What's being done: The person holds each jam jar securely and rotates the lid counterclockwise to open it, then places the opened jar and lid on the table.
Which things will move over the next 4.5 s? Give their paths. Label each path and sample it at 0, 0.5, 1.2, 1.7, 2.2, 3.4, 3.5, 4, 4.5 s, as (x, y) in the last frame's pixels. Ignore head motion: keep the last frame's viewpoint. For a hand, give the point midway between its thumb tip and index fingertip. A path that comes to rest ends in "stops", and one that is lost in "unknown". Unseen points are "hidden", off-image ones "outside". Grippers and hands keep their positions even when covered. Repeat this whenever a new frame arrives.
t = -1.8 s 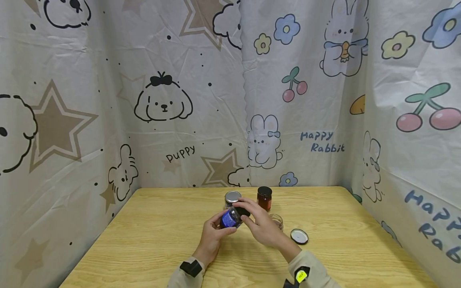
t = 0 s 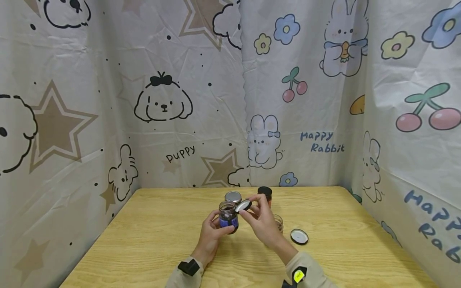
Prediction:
blue-label jam jar: (228, 218) (226, 217) (223, 220) (221, 221) stops
black jar lid with white inside: (243, 206) (242, 210) (244, 217) (243, 228) (243, 230) (240, 233) stops
left hand: (230, 217) (227, 218) (225, 219) (223, 222) stops
right hand: (244, 204) (243, 211) (238, 213) (238, 222) (237, 225) stops

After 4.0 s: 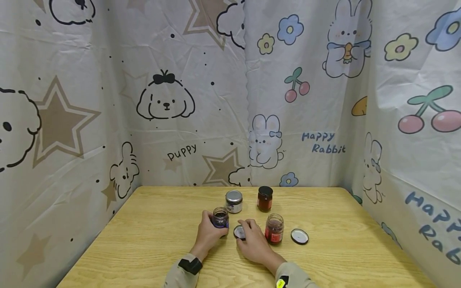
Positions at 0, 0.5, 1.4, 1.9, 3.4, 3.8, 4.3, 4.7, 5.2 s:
left hand: (222, 220) (222, 220) (223, 214) (224, 213) (228, 187) (241, 183) (259, 186) (263, 192) (263, 198)
right hand: (236, 226) (236, 226) (236, 226) (235, 226) (269, 192) (295, 195) (306, 211) (305, 213) (305, 216)

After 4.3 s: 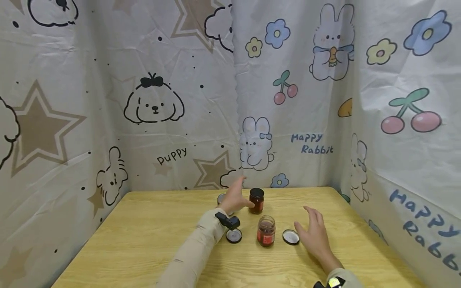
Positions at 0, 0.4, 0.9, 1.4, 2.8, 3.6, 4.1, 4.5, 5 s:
dark red jam jar with pink label and black lid: (256, 201) (256, 201) (256, 201) (256, 202) (257, 192) (258, 182) (255, 178) (248, 180) (242, 200)
left hand: (250, 188) (255, 194) (255, 200) (257, 204) (259, 193) (261, 183) (257, 180) (250, 181) (244, 200)
right hand: (296, 211) (296, 214) (296, 216) (296, 216) (297, 215) (296, 214) (294, 211) (284, 203) (261, 191)

